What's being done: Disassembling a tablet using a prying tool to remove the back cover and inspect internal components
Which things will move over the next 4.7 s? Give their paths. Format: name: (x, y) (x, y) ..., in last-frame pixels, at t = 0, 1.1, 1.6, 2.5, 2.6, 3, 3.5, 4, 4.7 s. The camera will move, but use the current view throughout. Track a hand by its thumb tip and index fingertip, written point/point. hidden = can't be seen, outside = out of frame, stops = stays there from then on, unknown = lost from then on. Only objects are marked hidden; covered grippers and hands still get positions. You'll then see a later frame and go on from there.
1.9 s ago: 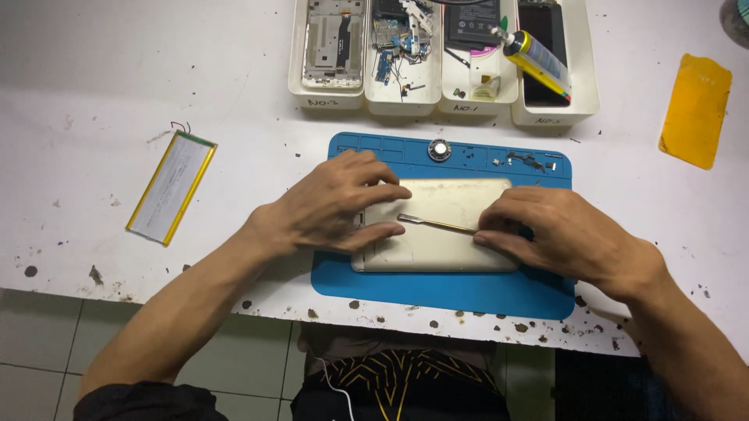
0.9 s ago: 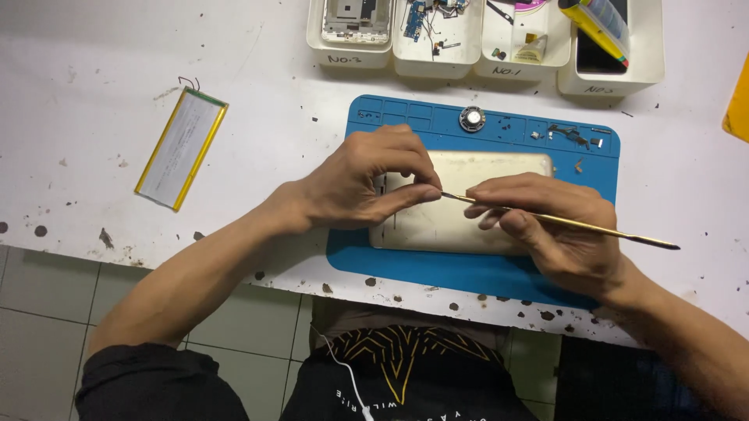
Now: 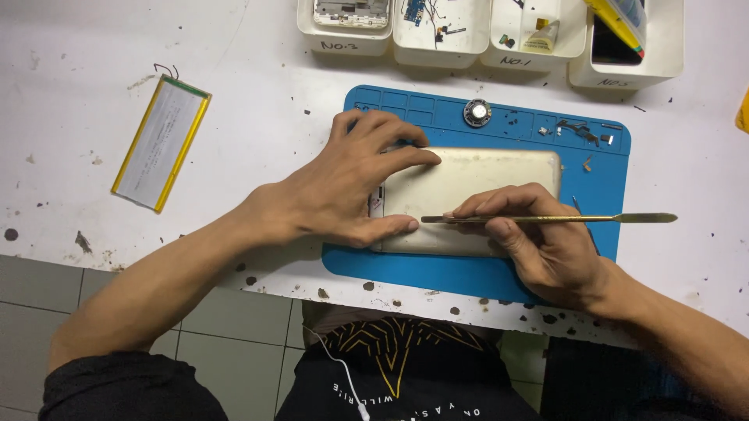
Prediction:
gold metal prying tool: (544, 219) (549, 192) (542, 236) (515, 276) (515, 275) (521, 270) (517, 273) stops
left hand: (414, 227)/(435, 163) (418, 270)/(408, 216) (384, 256)/(380, 227) (393, 251)/(382, 217) stops
right hand: (495, 225)/(483, 211) (509, 199)/(496, 194) (487, 238)/(468, 226) (460, 273)/(444, 264) (459, 274)/(445, 264) (460, 269)/(450, 262) (459, 271)/(447, 262) stops

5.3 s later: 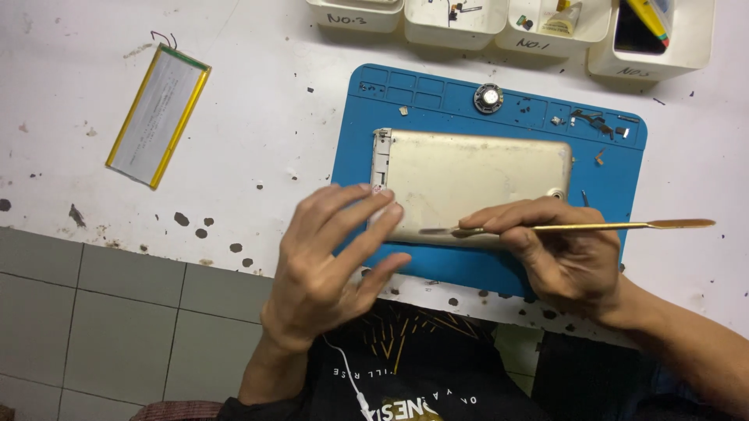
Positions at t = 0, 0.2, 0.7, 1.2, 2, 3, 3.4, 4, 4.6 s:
gold metal prying tool: (562, 228) (559, 256) (558, 206) (543, 209) (512, 227) (523, 221) (514, 225) outside (605, 190)
left hand: (412, 255)/(397, 211) (431, 262)/(425, 255) (434, 285)/(410, 286) (403, 247)/(381, 210) (396, 236)/(367, 172) (397, 235)/(371, 174) (398, 235)/(371, 174) (422, 256)/(459, 161) (425, 252)/(465, 148)
right hand: (505, 233)/(489, 229) (498, 264)/(477, 260) (506, 207)/(489, 209) (483, 210)/(466, 195) (455, 225)/(448, 209) (463, 219)/(456, 204) (457, 223)/(450, 204) outside/(710, 143) (540, 234)/(559, 141)

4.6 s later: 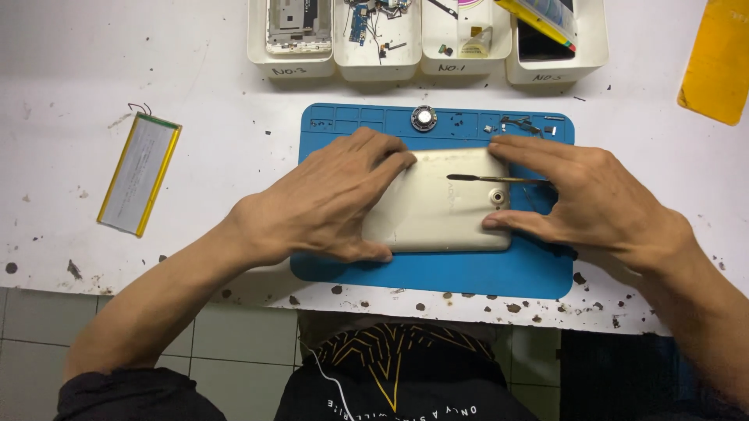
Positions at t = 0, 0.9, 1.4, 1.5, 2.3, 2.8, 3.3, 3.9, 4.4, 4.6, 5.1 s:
gold-backed tablet with white bezel: (426, 201) (438, 211) (435, 215) (435, 215) (431, 218) (429, 221) (429, 222) (435, 227) (433, 226) stops
gold metal prying tool: (541, 181) (581, 234) (573, 252) (576, 257) (573, 263) (580, 275) (570, 278) (568, 271) (572, 273) (572, 273) (571, 279)
left hand: (389, 261)/(409, 161) (398, 224)/(404, 200) (398, 222)/(397, 206) (397, 223)/(398, 205) (366, 220)/(373, 206) (367, 226)/(373, 211) stops
right hand: (493, 230)/(493, 144) (506, 235)/(508, 206) (501, 250)/(502, 213) (503, 252)/(505, 212) (497, 259)/(505, 210) (498, 273)/(508, 218) (499, 268)/(502, 224) (510, 263)/(502, 219) stops

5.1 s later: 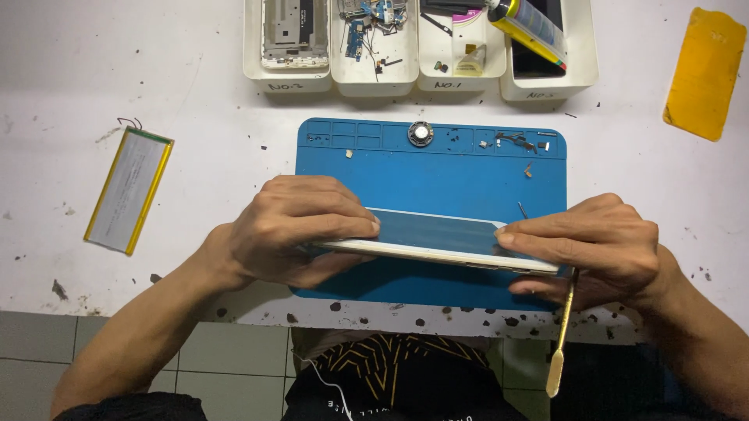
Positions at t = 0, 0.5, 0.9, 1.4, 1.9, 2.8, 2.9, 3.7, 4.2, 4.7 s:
gold-backed tablet with white bezel: (428, 243) (438, 238) (440, 235) (433, 207) (426, 219) (425, 218) (425, 215) (424, 221) (425, 223) (431, 229)
gold metal prying tool: (570, 298) (579, 297) (584, 283) (603, 238) (559, 266) (547, 255) (552, 246) (567, 278) stops
left hand: (367, 253)/(376, 234) (373, 250)/(382, 236) (379, 256)/(391, 230) (353, 190)/(372, 181) (356, 184)/(374, 178) (356, 227)/(382, 203) (360, 224)/(379, 205) (366, 231)/(385, 210) (366, 228)/(386, 210) (361, 249)/(372, 226)
right hand: (506, 285)/(504, 241) (513, 266)/(509, 232) (520, 251)/(508, 223) (561, 233)/(551, 148) (532, 227)/(516, 206) (500, 237)/(492, 196) (502, 216)/(492, 192) (512, 242)/(504, 215) (500, 257)/(502, 209) (512, 248)/(503, 215)

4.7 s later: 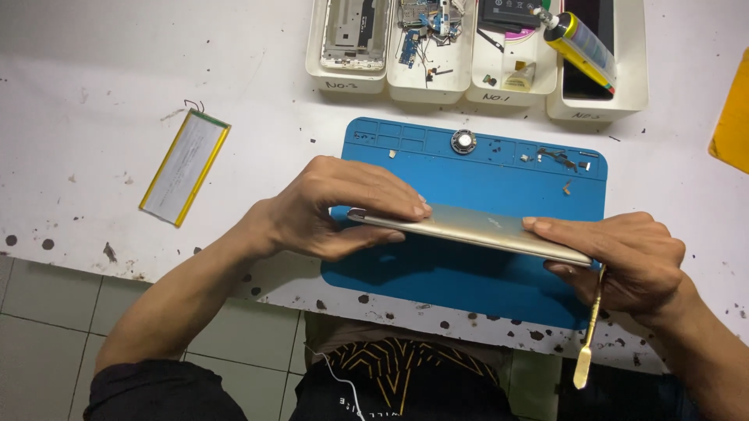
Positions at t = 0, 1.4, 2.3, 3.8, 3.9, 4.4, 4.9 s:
gold-backed tablet with white bezel: (468, 232) (498, 195) (495, 224) (446, 237) (456, 219) stops
gold metal prying tool: (599, 292) (689, 191) (649, 289) hidden (668, 185) (686, 138) (685, 127)
left hand: (402, 242)/(418, 219) (378, 236)/(405, 107) (371, 225)/(384, 213) (368, 190)/(378, 184) (389, 203)/(364, 199) (398, 276)/(428, 202) (406, 262)/(431, 187)
right hand: (548, 259)/(542, 225) (623, 161)/(631, 213) (581, 246)/(568, 221) (572, 245)/(550, 226) (645, 209)/(599, 194) (706, 132)/(644, 152) (698, 125)/(635, 162)

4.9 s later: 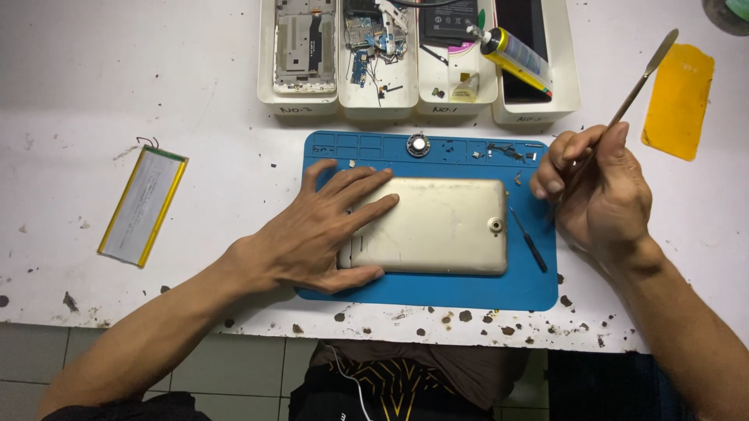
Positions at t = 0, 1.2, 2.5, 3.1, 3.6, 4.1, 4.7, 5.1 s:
gold metal prying tool: (611, 126) (479, 190) (469, 210) (457, 210) (456, 204) (516, 148) (561, 226) (566, 232)
left hand: (379, 275)/(395, 200) (368, 279)/(396, 198) (356, 267)/(371, 219) (355, 269)/(373, 217) (355, 270)/(372, 217) (358, 262)/(357, 253) (357, 265)/(369, 244) (328, 206)/(363, 209)
right hand: (621, 124)/(574, 160) (443, 221)/(442, 210) (426, 226)/(413, 217) (420, 231)/(409, 223) (418, 224)/(408, 220) (487, 186)/(469, 173) (568, 252)/(560, 222) (577, 260)/(585, 232)

